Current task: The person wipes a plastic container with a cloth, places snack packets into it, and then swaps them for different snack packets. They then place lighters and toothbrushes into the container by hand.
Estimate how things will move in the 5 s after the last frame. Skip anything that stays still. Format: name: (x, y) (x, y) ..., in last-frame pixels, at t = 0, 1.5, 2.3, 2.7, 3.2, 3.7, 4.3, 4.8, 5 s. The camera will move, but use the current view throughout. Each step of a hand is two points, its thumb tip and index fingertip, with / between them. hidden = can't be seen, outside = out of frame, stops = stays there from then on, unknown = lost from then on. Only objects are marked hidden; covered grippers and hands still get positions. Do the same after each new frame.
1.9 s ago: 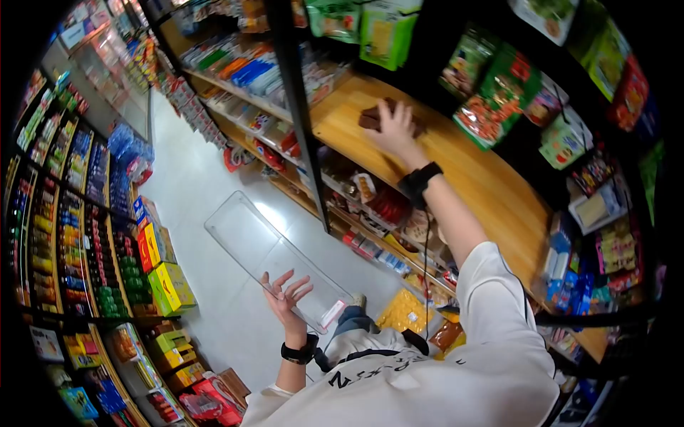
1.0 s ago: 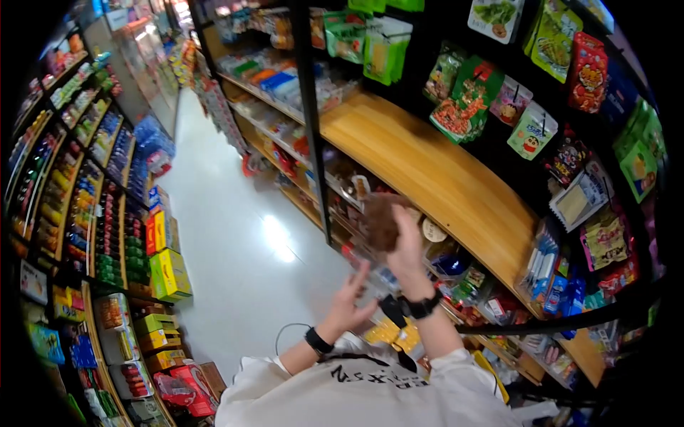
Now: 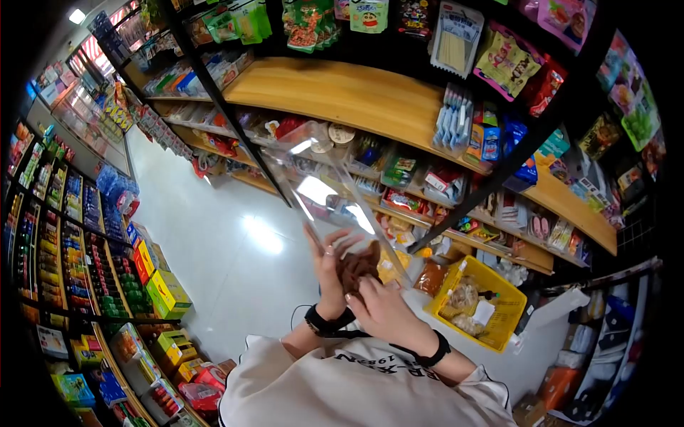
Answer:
brown cloth: (359, 267) (300, 122) (283, 133) (284, 230) (325, 280) (300, 247) (250, 130) (264, 89) (247, 100)
clear plastic container with red price label: (333, 208) (279, 165) (277, 145) (252, 172) (278, 195) (256, 183) (277, 163) (263, 142) (261, 156)
left hand: (330, 245)/(307, 222) (260, 170)/(272, 163) (274, 178)/(260, 154) (250, 214)/(245, 191) (288, 240)/(262, 210) (265, 221)/(242, 197) (283, 208)/(249, 176) (248, 185)/(229, 156) (248, 192)/(235, 160)
right hand: (352, 296)/(360, 285) (304, 139)/(302, 129) (285, 115)/(293, 107) (292, 267)/(283, 251) (347, 288)/(335, 281) (303, 267)/(299, 252) (273, 113)/(262, 107) (265, 91)/(275, 61) (253, 111)/(248, 105)

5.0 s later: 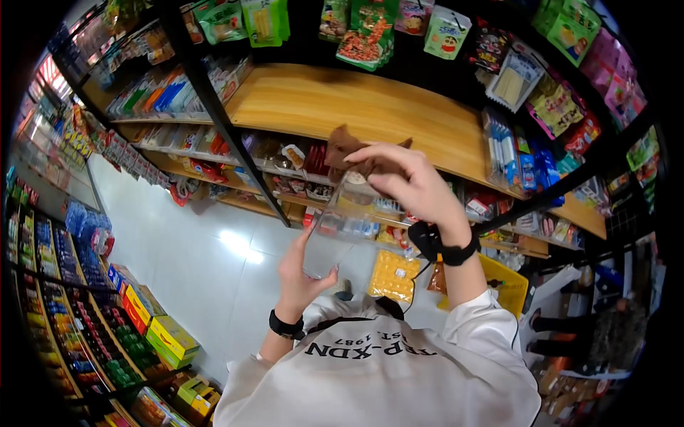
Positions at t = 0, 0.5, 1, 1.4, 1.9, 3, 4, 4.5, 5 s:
brown cloth: (358, 155) (360, 190) (390, 243) (403, 260) (457, 233) (467, 241) (405, 128) (393, 110) (393, 110)
clear plastic container with red price label: (344, 219) (328, 185) (325, 164) (370, 190) (426, 245) (457, 281) (318, 245) (381, 194) (440, 251)
left hand: (331, 266)/(308, 227) (341, 250)/(312, 207) (339, 208)/(315, 176) (393, 217)/(351, 187) (375, 293)/(372, 284) (454, 296)/(446, 253) (277, 249)/(285, 244) (359, 177)/(366, 173) (435, 263)/(445, 251)
right hand: (378, 177)/(359, 163) (387, 176)/(368, 169) (415, 232)/(399, 225) (455, 250)/(437, 231) (483, 249)/(490, 226) (534, 273)/(520, 247) (453, 125)/(450, 113) (445, 258)/(440, 224) (444, 272)/(456, 239)

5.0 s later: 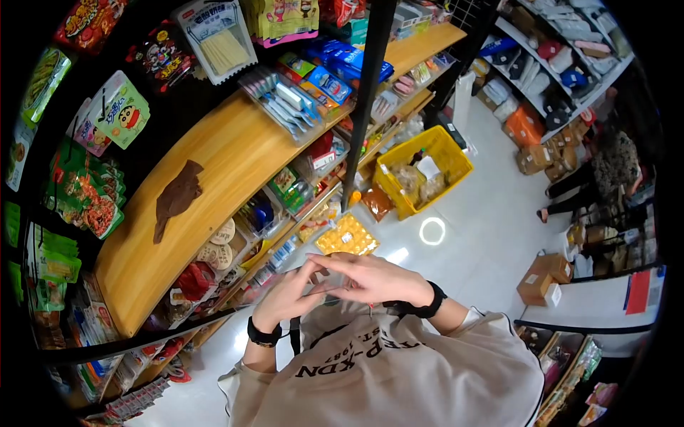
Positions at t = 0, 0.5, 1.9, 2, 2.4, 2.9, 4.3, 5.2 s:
clear plastic container with red price label: (317, 280) (361, 253) (375, 264) (372, 258) (376, 220) (381, 228) (307, 310) (317, 285)
pink and yellow lighter-shaped items: hidden hidden hidden hidden (414, 139) (401, 218) (319, 320) (337, 295)
left hand: (327, 290)/(326, 265) (300, 296)/(309, 292) (389, 274)/(378, 267) (386, 266)/(375, 261) (389, 234)/(376, 233) (400, 234)/(386, 235) (326, 321)/(319, 314) (351, 286)/(332, 287)
right hand: (338, 295)/(317, 258) (424, 237)/(408, 226) (336, 125)/(333, 110) (340, 125)/(336, 111) (420, 140)/(413, 141) (422, 226)/(407, 216) (349, 321)/(326, 309) (346, 282)/(328, 273)

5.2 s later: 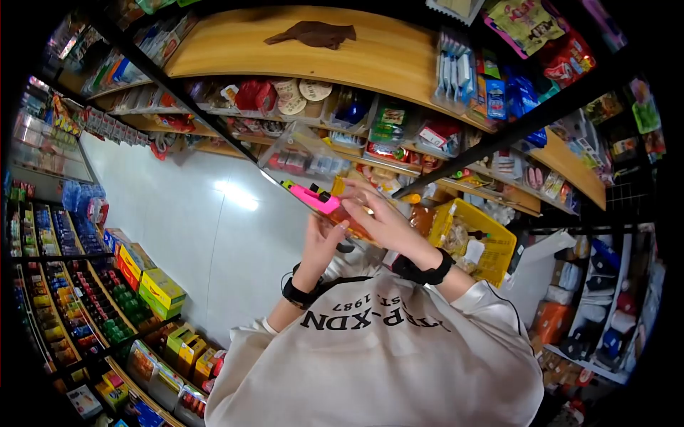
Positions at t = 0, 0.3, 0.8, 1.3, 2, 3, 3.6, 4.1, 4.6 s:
clear plastic container with red price label: (326, 187) (357, 187) (397, 205) (393, 212) (402, 224) (399, 222) (393, 166) (456, 212) (500, 222)
pink and yellow lighter-shaped items: (329, 206) (358, 206) (402, 224) (406, 234) (421, 247) (435, 255) (397, 188) (464, 237) (499, 236)
left hand: (344, 218)/(332, 203) (375, 223)/(363, 204) (411, 236)/(398, 223) (405, 239)/(395, 226) (405, 244)/(398, 231) (402, 243)/(393, 229) (367, 168)/(373, 162) (445, 225)/(436, 217) (456, 254)/(445, 233)
right hand: (347, 205)/(345, 187) (379, 220)/(378, 200) (417, 228)/(431, 221) (434, 258)/(436, 223) (432, 262)/(422, 234) (442, 264)/(438, 237) (456, 207)/(446, 184) (492, 267)/(491, 247) (515, 262)/(515, 249)

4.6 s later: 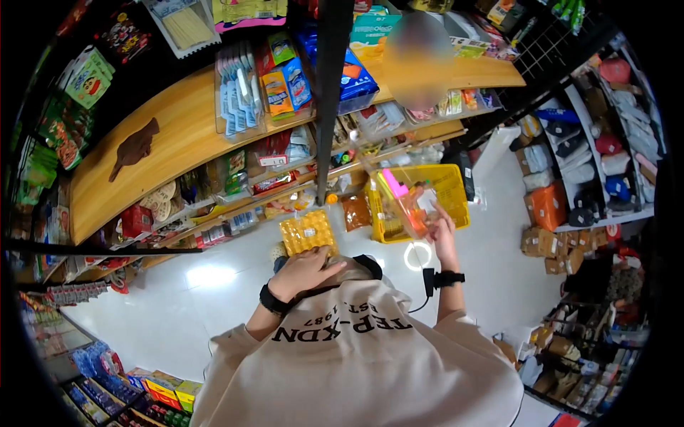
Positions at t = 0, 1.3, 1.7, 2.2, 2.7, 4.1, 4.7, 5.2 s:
clear plastic container for blue packets: (238, 91) (238, 91) (245, 89) (241, 131) (239, 164) (241, 231) (233, 227) (188, 210)
bunch of blue packets with pastel yellow-striped sweets: (240, 106) (240, 106) (247, 103) (243, 154) (246, 192) (293, 246) (271, 246) (211, 237)
bunch of blue packets with pink and white sweets: (234, 63) (234, 63) (238, 62) (234, 98) (227, 123) (206, 218) (202, 206) (172, 188)
left hand: (343, 265)/(328, 246) (225, 189)/(223, 181) (226, 127)/(219, 116) (212, 186)/(213, 170) (222, 196)/(240, 181) (304, 269)/(273, 258) (280, 263)/(255, 253) (228, 254)/(205, 239)
right hand: (438, 216)/(432, 201) (345, 175)/(347, 166) (299, 175)/(294, 170) (252, 155)/(259, 139) (247, 188)/(253, 167) (326, 264)/(330, 216) (300, 282)/(287, 221) (228, 266)/(204, 204)

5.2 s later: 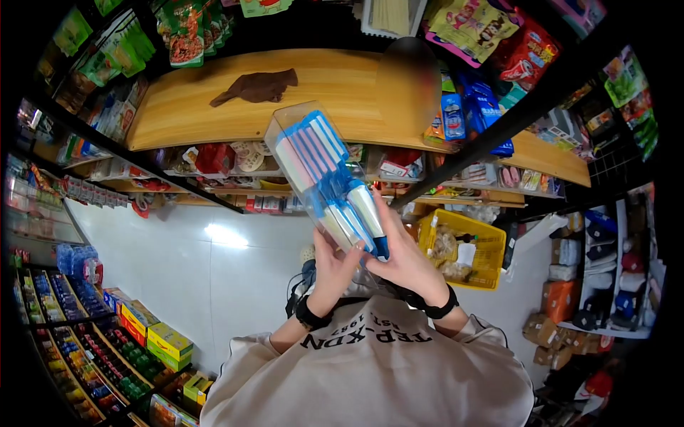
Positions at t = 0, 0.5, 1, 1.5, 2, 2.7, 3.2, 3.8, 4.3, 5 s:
clear plastic container for blue packets: (323, 179) (286, 160) (301, 155) (285, 156) (259, 159) (243, 161) (228, 161) (222, 157) (255, 160) (273, 163)
bunch of blue packets with pastel yellow-striped sweets: (353, 219) (308, 198) (311, 195) (305, 199) (309, 198) (388, 169) (375, 90) (340, 84) (332, 85) (332, 85)
bunch of blue packets with pink and white sweets: (311, 149) (274, 129) (291, 120) (277, 124) (246, 124) (223, 131) (214, 136) (212, 134) (242, 134) (267, 131)
left hand: (360, 241)/(333, 216) (313, 217)/(294, 191) (310, 215)/(296, 184) (301, 214)/(291, 185) (266, 186)/(270, 172) (244, 188)/(244, 176) (240, 200)/(238, 183) (236, 198)/(239, 181) (278, 218)/(264, 190) (302, 231)/(275, 191)
right hand: (368, 254)/(380, 189) (317, 236)/(336, 174) (308, 231)/(347, 173) (303, 240)/(347, 178) (317, 239)/(356, 179) (391, 194)/(420, 164) (379, 103)/(403, 81) (346, 99)/(377, 73) (254, 185)/(268, 144) (268, 173)/(289, 137)

